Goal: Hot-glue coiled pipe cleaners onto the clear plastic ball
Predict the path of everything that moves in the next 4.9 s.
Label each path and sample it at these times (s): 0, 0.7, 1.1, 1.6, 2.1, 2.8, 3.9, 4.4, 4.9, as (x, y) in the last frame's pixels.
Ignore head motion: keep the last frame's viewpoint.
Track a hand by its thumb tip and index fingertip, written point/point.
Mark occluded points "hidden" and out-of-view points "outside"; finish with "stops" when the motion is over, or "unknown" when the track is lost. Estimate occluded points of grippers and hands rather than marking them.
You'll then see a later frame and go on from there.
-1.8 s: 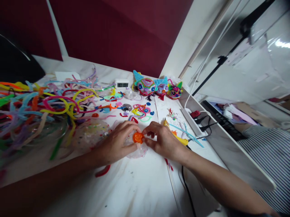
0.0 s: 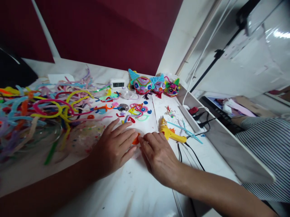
left hand: (133, 144)/(140, 138) (134, 141)/(139, 138) (133, 141)/(136, 141) (135, 141)/(135, 143) (132, 141)/(137, 139) (132, 155)/(134, 129) (90, 95)/(87, 101) unknown
right hand: (142, 146)/(138, 141) (144, 137)/(138, 137) (144, 139)/(138, 141) (142, 140)/(138, 141) (148, 150)/(142, 145) (179, 163)/(172, 162) (177, 150)/(178, 156) (174, 154)/(174, 158) (177, 151)/(178, 158)

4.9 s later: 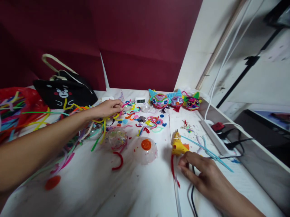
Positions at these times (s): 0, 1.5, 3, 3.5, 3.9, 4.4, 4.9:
magenta pipe cleaner: (123, 106) (148, 120) (153, 130) (152, 133) (152, 131) (152, 134) (139, 183)
short yellow pipe cleaner: (116, 116) (137, 119) (133, 120) (129, 124) (129, 124) (127, 129) (135, 133)
left hand: (124, 108)/(121, 111) (142, 122)/(138, 126) (148, 131)/(139, 135) (142, 133)/(135, 137) (140, 132)/(140, 134) (140, 133)/(141, 135) (132, 129)/(141, 126)
right hand: (182, 164)/(183, 172) (157, 120)/(156, 124) (162, 131)/(161, 134) (167, 134)/(163, 138) (171, 135)/(165, 137) (171, 137)/(168, 140) (157, 182)/(156, 189)

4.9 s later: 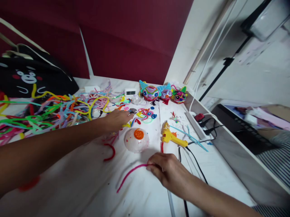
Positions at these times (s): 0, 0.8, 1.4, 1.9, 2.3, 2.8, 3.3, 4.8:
yellow hot glue gun: (169, 136) (169, 136) (169, 136) (169, 136) (169, 136) (168, 133) (169, 133) (151, 121)
magenta pipe cleaner: (132, 171) (138, 175) stops
short yellow pipe cleaner: (126, 125) (144, 117) (142, 119) (143, 116) (144, 116) (145, 120) stops
left hand: (122, 121)/(131, 119) (141, 120)/(134, 126) (129, 118)/(128, 125) (126, 116)/(127, 120) (137, 133)/(136, 130) (140, 138)/(138, 133) (139, 137)/(138, 131) (136, 139)/(137, 132)
right hand: (149, 167)/(149, 173) (148, 123)/(151, 125) (156, 123)/(160, 128) (156, 118)/(159, 123) (155, 117)/(154, 121) (173, 131)/(170, 129) (178, 143)/(175, 136) (164, 133)/(171, 145)

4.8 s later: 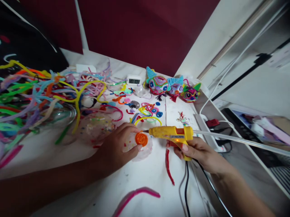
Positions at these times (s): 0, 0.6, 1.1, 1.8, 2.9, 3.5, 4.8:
yellow hot glue gun: (172, 134) (167, 131) (168, 132) (167, 131) (173, 133) (179, 131) (174, 138)
right hand: (180, 147)/(183, 160) (175, 141)/(169, 150) (175, 140)/(180, 154) (175, 140)/(178, 154) (180, 143)/(185, 157) (186, 140)/(181, 152) (174, 147)/(168, 142)

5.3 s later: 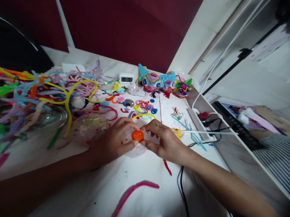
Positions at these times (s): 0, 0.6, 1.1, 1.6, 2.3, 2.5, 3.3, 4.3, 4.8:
right hand: (144, 141)/(140, 132) (145, 144)/(138, 136) (139, 146)/(134, 137) (146, 144)/(140, 140) (146, 144)/(139, 137) (146, 145)/(140, 137) (150, 144)/(140, 138) (151, 147)/(138, 139) (152, 147)/(140, 142)

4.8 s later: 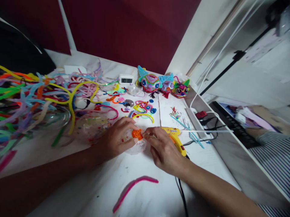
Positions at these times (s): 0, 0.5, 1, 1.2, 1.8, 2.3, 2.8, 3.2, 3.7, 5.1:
magenta pipe cleaner: (133, 183) (133, 183) (133, 183) (133, 183) (133, 183) (133, 183) (133, 183) (133, 183) (133, 183) (149, 155)
left hand: (134, 138)/(137, 132) (134, 137)/(137, 132) (134, 138)/(138, 131) (134, 137)/(138, 130) (134, 138)/(135, 125) (136, 148)/(135, 124) (133, 149)/(137, 118) (133, 149)/(139, 123) (128, 136)/(133, 116) (144, 164)/(143, 173)
right hand: (151, 144)/(139, 139) (152, 146)/(139, 140) (152, 144)/(140, 136) (155, 143)/(142, 134) (167, 151)/(156, 144) (179, 166)/(170, 158) (173, 150)/(163, 145) (163, 148)/(155, 147) (163, 148)/(155, 146) (171, 153)/(161, 154)

